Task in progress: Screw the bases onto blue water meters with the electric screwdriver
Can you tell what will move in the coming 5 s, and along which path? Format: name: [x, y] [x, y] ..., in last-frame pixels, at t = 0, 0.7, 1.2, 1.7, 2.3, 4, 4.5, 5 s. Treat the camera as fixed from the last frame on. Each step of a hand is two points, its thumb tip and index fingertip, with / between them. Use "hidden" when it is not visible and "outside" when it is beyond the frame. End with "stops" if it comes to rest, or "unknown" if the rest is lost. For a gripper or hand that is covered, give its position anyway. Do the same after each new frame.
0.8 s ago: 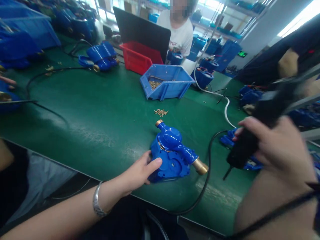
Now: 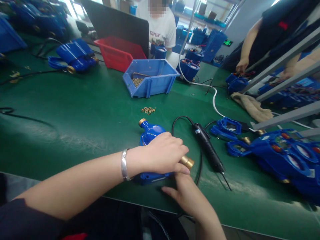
blue water meter: [158, 153] [158, 173] [163, 174] [162, 174] [161, 182] hidden hidden hidden
large blue water meter: [280, 157] [280, 157] [280, 157] [280, 157] [280, 157] [280, 157] [302, 164] [299, 170]
blue water meter: [309, 181] [309, 181] [309, 181] [309, 181] [309, 181] [309, 181] outside outside
left hand: [190, 174]/[183, 155] [143, 157]/[151, 148] [156, 174]/[161, 157] [169, 202]/[172, 153] [144, 193]/[152, 198] [236, 159]/[224, 145] [285, 166]/[272, 167] [269, 162]/[259, 162]
right hand: [164, 188]/[164, 162] [170, 167]/[168, 151] [178, 156]/[171, 150] [181, 164]/[175, 157] [185, 178]/[171, 159] [301, 164]/[306, 165] outside outside

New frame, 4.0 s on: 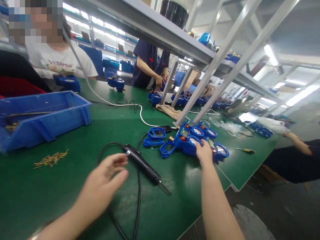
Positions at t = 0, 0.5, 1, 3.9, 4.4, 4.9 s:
large blue water meter: [189, 141] [187, 143] [186, 149] hidden hidden hidden
blue water meter: [216, 151] [213, 150] [211, 156] hidden outside outside
blue water meter: [194, 130] [194, 130] [194, 130] [188, 133] [188, 145] [135, 198]
left hand: [143, 169]/[139, 158] [190, 145]/[187, 149] [184, 147]/[181, 150] unknown
right hand: [195, 140]/[198, 138] [221, 141]/[222, 140] [217, 154]/[215, 154] [195, 130]/[192, 131] [196, 142]/[194, 142] [152, 193]/[159, 172]

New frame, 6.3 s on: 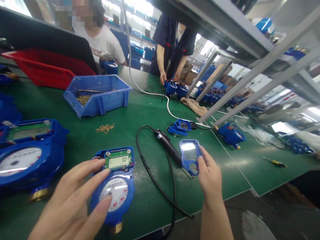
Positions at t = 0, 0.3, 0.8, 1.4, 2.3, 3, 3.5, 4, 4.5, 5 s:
blue meter cover with window: [190, 157] [164, 183] [174, 193] [198, 210] [191, 208] [189, 205] [171, 202] [136, 214] [136, 151] [114, 159]
left hand: [110, 192]/[117, 173] [158, 191]/[150, 147] [169, 172]/[171, 168] [191, 229]/[194, 201] unknown
right hand: [200, 156]/[200, 148] [178, 181]/[175, 165] [188, 193]/[188, 176] [211, 210]/[209, 192] [210, 212]/[206, 195] [201, 207]/[201, 189] [188, 201]/[186, 182] [149, 235]/[173, 175] [136, 168]/[139, 138] [122, 168]/[111, 145]

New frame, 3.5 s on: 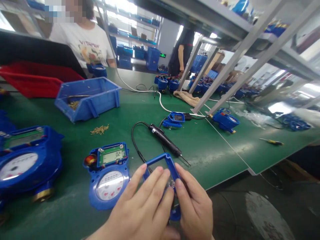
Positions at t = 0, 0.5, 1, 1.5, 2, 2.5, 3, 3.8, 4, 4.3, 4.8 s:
blue water meter: [109, 177] [109, 177] [109, 177] [113, 176] [113, 175] [120, 175] [121, 176] [119, 177] [119, 177] [119, 177] [112, 160]
blue meter cover with window: [162, 183] [118, 190] [125, 143] [105, 154] [109, 154] [110, 153] [113, 153] [112, 156] [112, 156] [112, 156] [108, 171]
left hand: [180, 219]/[174, 194] [74, 213]/[100, 189] [78, 164]/[73, 156] [77, 149]/[100, 148] [69, 153]/[101, 147] [98, 160]/[103, 148] [106, 171]/[102, 149] [104, 157]/[104, 150] [105, 158]/[104, 150] [105, 158]/[105, 150] [99, 183]/[84, 143]
right hand: [178, 180]/[174, 164] [139, 209]/[156, 155] [128, 158]/[127, 130] [117, 161]/[104, 141] [121, 160]/[106, 142] [125, 160]/[109, 142] [124, 162]/[107, 142] [119, 136]/[114, 147] [119, 139]/[112, 149] [120, 139]/[115, 147] [115, 177]/[114, 135]

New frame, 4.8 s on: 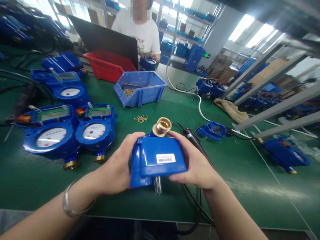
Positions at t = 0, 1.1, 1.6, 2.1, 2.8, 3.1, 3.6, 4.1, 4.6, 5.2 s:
blue water meter: [158, 155] [149, 171] [151, 172] [143, 166] [141, 162] [141, 162] [140, 162] [140, 161] stops
blue meter cover with window: [159, 167] [136, 193] [137, 195] hidden hidden hidden hidden hidden hidden hidden
few small brass screws: hidden hidden hidden hidden [144, 118] [149, 119] [160, 139] [153, 156] [165, 156] [170, 160]
left hand: [146, 173]/[144, 133] [139, 169]/[143, 174] [144, 173]/[147, 165] [136, 167]/[143, 162] [131, 164]/[139, 159] [132, 164]/[139, 159] [132, 164]/[140, 159] [132, 164]/[140, 159] [133, 164]/[140, 159] [135, 164]/[141, 160]
right hand: [167, 176]/[167, 133] [159, 211]/[157, 189] [154, 176]/[151, 175] [144, 162]/[135, 158] [143, 118]/[145, 118] [148, 116]/[149, 117] [159, 137]/[161, 138] [155, 158]/[154, 160] [163, 160]/[162, 155] [170, 160]/[167, 158]

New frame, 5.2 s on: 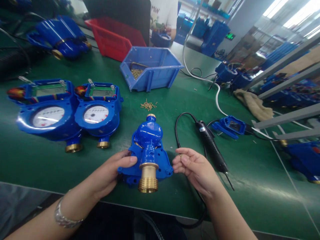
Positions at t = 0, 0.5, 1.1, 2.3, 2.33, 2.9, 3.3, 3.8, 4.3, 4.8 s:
blue water meter: [148, 152] [147, 152] [148, 152] [147, 150] [147, 150] [152, 152] [155, 148] [155, 146] [154, 148] [153, 147]
few small brass screws: [180, 156] [178, 166] [170, 171] hidden hidden hidden hidden hidden hidden hidden
left hand: [141, 156]/[147, 152] [139, 156]/[146, 154] [140, 157]/[147, 153] [146, 156]/[150, 151] [146, 156]/[150, 150] [148, 157]/[152, 152] [150, 154]/[151, 148] [146, 152]/[151, 149] [150, 147]/[156, 148] [150, 146]/[154, 149]
right hand: [181, 157]/[177, 153] [179, 163]/[182, 164] [172, 171]/[167, 174] [153, 189]/[145, 182] [152, 189]/[144, 183] [163, 192]/[155, 178] [197, 145]/[193, 134] [187, 152]/[187, 141] [159, 179]/[163, 164] [206, 141]/[214, 130]

